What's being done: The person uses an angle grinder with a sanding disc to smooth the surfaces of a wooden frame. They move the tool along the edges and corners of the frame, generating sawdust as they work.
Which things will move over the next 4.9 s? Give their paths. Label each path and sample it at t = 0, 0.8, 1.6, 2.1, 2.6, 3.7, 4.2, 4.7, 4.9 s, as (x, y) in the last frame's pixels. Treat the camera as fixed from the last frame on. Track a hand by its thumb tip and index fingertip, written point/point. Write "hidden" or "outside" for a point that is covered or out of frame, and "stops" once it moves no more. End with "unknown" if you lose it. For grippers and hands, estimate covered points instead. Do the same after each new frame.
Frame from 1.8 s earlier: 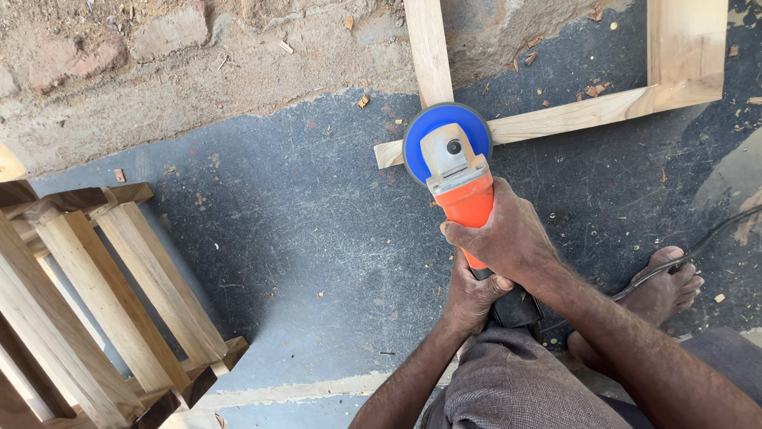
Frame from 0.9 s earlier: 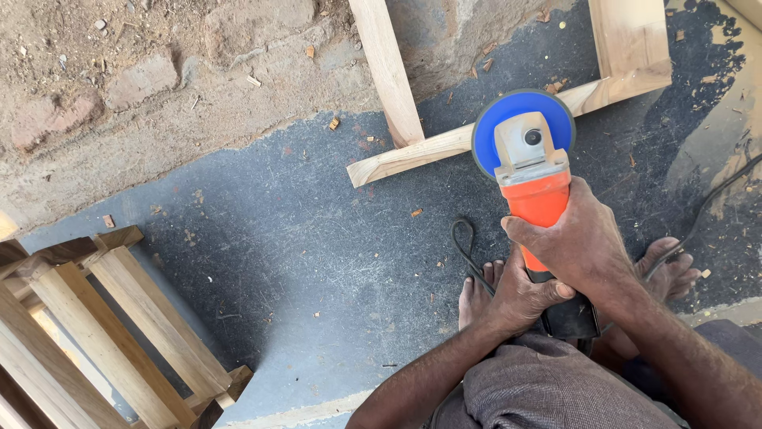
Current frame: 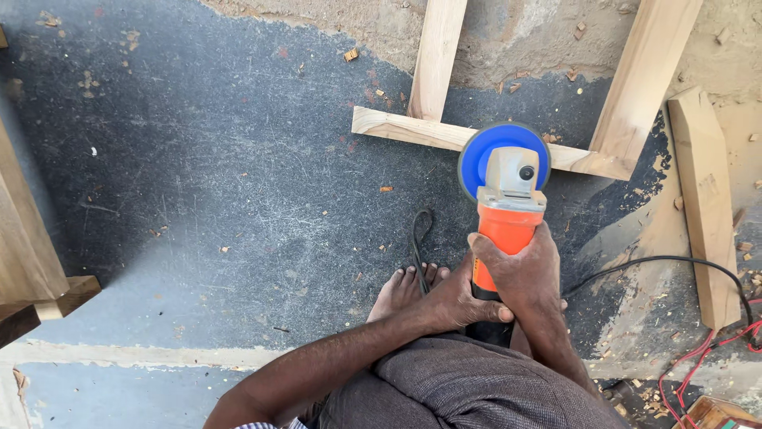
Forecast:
orange angle grinder with blue sanding disc: (510, 220) (453, 208) (458, 207) (430, 210) (454, 227) (458, 241) (454, 239) (479, 245) (515, 250)
left hand: (506, 315)/(492, 241) (476, 311)/(445, 234) (477, 310)/(450, 229) (452, 307)/(434, 239) (467, 328)/(449, 264) (469, 343)/(450, 280) (467, 336)/(456, 285) (490, 341)/(472, 275) (525, 344)/(508, 267)
right hand: (473, 238)/(502, 218) (425, 232)/(458, 207) (429, 230)/(463, 204) (405, 231)/(442, 208) (433, 248)/(474, 227) (444, 261)/(480, 241) (440, 259)/(473, 237) (458, 262)/(494, 242) (489, 263)/(521, 247)

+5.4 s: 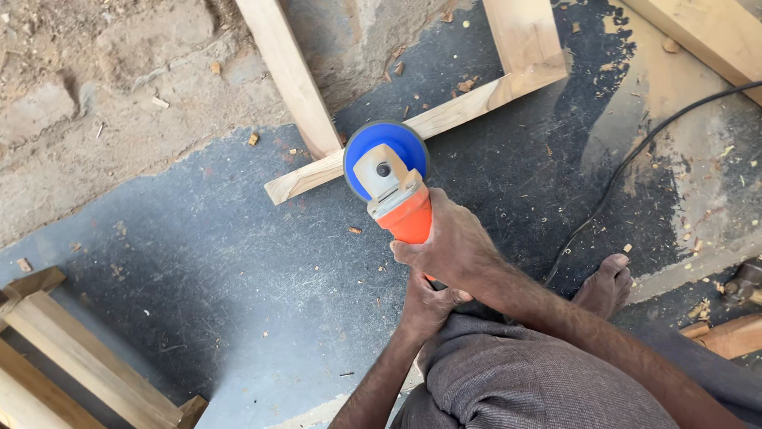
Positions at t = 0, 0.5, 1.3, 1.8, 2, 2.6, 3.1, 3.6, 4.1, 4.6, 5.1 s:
orange angle grinder with blue sanding disc: (406, 214) (502, 194) (470, 216) (522, 183) (432, 200) (514, 172) (572, 156) (491, 184) (478, 180) (477, 181) (470, 181)
left hand: (476, 294)/(449, 244) (548, 289)/(512, 220) (522, 304)/(492, 244) (559, 281)/(516, 206) (494, 284)/(459, 224) (560, 270)/(517, 195) (612, 271)/(553, 195) (554, 268)/(485, 221) (538, 257)/(468, 224) (539, 256)/(474, 227) (530, 258)/(465, 227)
right hand: (402, 247)/(432, 202) (480, 221)/(511, 186) (455, 241)/(484, 202) (494, 209)/(520, 171) (423, 230)/(454, 189) (490, 200)/(512, 172) (557, 189)/(549, 157) (494, 215)/(477, 181) (492, 197)/(475, 171) (487, 200)/(472, 174) (479, 199)/(467, 174)

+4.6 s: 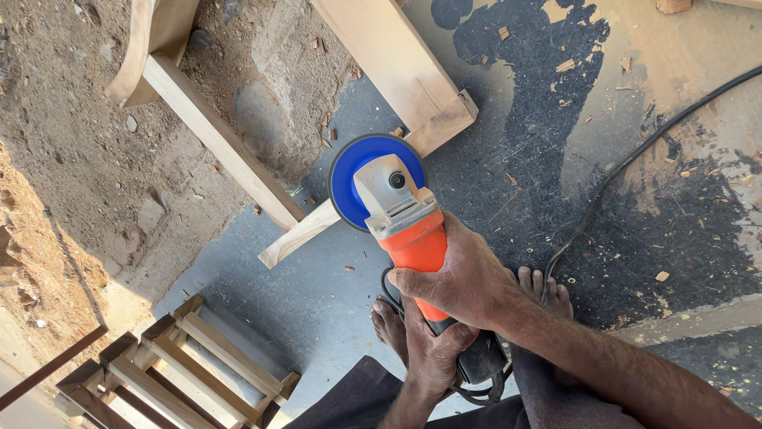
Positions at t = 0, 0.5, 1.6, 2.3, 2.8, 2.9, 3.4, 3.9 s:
orange angle grinder with blue sanding disc: (413, 238) (408, 239) (403, 226) (397, 228) (400, 248) (411, 238) (408, 226) (411, 224)
left hand: (475, 323)/(438, 271) (464, 326)/(431, 270) (462, 312)/(429, 259) (458, 316)/(426, 261) (462, 332)/(428, 271) (474, 325)/(432, 264) (473, 311)/(428, 255) (476, 309)/(430, 255)
right hand: (394, 279)/(411, 229) (387, 279)/(407, 230) (383, 268)/(402, 219) (379, 271)/(398, 223) (383, 293)/(396, 241) (391, 285)/(405, 234) (391, 271)/(406, 224) (394, 269)/(408, 223)

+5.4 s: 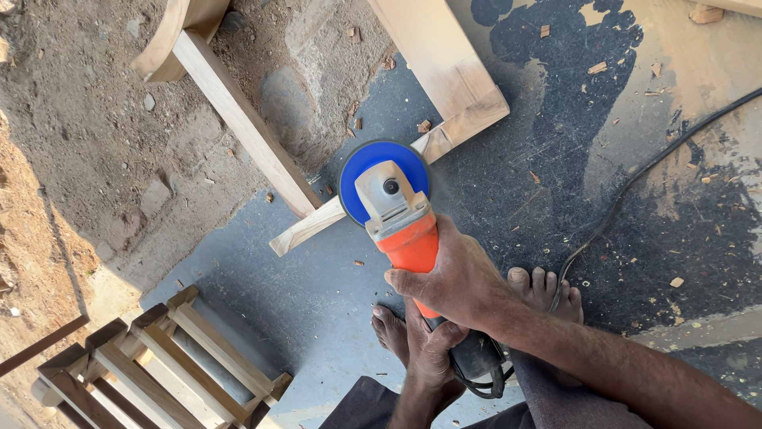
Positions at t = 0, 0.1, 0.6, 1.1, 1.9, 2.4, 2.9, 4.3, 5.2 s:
orange angle grinder with blue sanding disc: (408, 241) (393, 250) (433, 222) (418, 231) (443, 228) (442, 228) (398, 253) (510, 190) (530, 171)
left hand: (461, 327)/(434, 267) (453, 330)/(419, 273) (485, 311)/(453, 246) (465, 316)/(443, 254) (491, 316)/(457, 250) (493, 313)/(460, 252) (444, 331)/(425, 276) (594, 295)/(499, 212) (614, 291)/(507, 206)
right hand: (390, 278)/(414, 229) (376, 287)/(402, 236) (412, 263)/(436, 214) (398, 268)/(431, 221) (420, 267)/(443, 216) (420, 267)/(441, 219) (380, 292)/(409, 239) (482, 230)/(509, 177) (496, 216)/(519, 169)

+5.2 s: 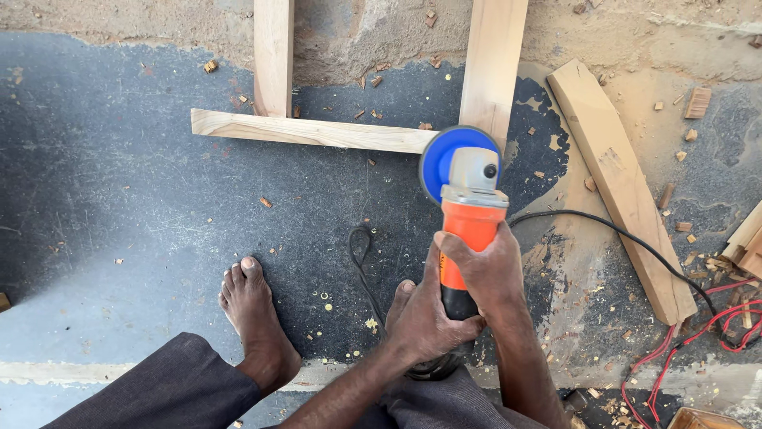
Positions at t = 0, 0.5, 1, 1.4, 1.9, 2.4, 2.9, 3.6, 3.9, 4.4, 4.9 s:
orange angle grinder with blue sanding disc: (473, 219) (392, 215) (492, 236) (421, 210) (380, 218) (389, 220) (405, 220) (366, 221) (345, 234) (525, 246) (496, 210)
left hand: (485, 324)/(432, 237) (438, 310)/(387, 237) (490, 337)/(446, 246) (441, 313)/(390, 229) (407, 320)/(362, 240) (403, 322)/(357, 241) (415, 323)/(366, 236) (377, 328)/(333, 248) (389, 325)/(345, 253) (523, 350)/(476, 258) (498, 315)/(450, 231)
right hand: (440, 236)/(461, 215) (372, 240)/(408, 209) (458, 249)/(472, 227) (395, 232)/(410, 209) (353, 239)/(383, 211) (359, 241)/(384, 213) (378, 239)/(391, 213) (340, 242)/(362, 212) (332, 255)/(364, 216) (494, 255)/(517, 231) (465, 223)/(495, 204)

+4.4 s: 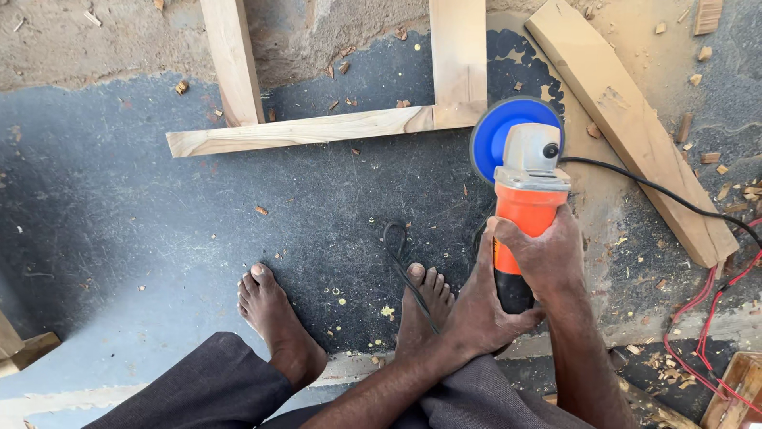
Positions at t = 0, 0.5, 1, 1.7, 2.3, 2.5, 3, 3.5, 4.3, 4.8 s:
orange angle grinder with blue sanding disc: (529, 205) (493, 172) (489, 172) (487, 160) (486, 160) (487, 160) (487, 165) (483, 173) (484, 163) (463, 209)
left hand: (542, 313)/(480, 225) (510, 281)/(449, 203) (505, 280)/(448, 203) (503, 269)/(447, 191) (499, 269)/(444, 190) (497, 272)/(444, 192) (494, 275)/(443, 195) (488, 281)/(440, 200) (491, 273)/(440, 192) (461, 306)/(412, 226)
right hand: (495, 220)/(518, 191) (459, 192)/(490, 166) (455, 193)/(489, 169) (451, 181)/(487, 158) (450, 181)/(486, 160) (451, 181)/(485, 161) (452, 186)/(484, 166) (448, 191)/(483, 173) (450, 181)/(481, 164) (455, 233)/(447, 202)

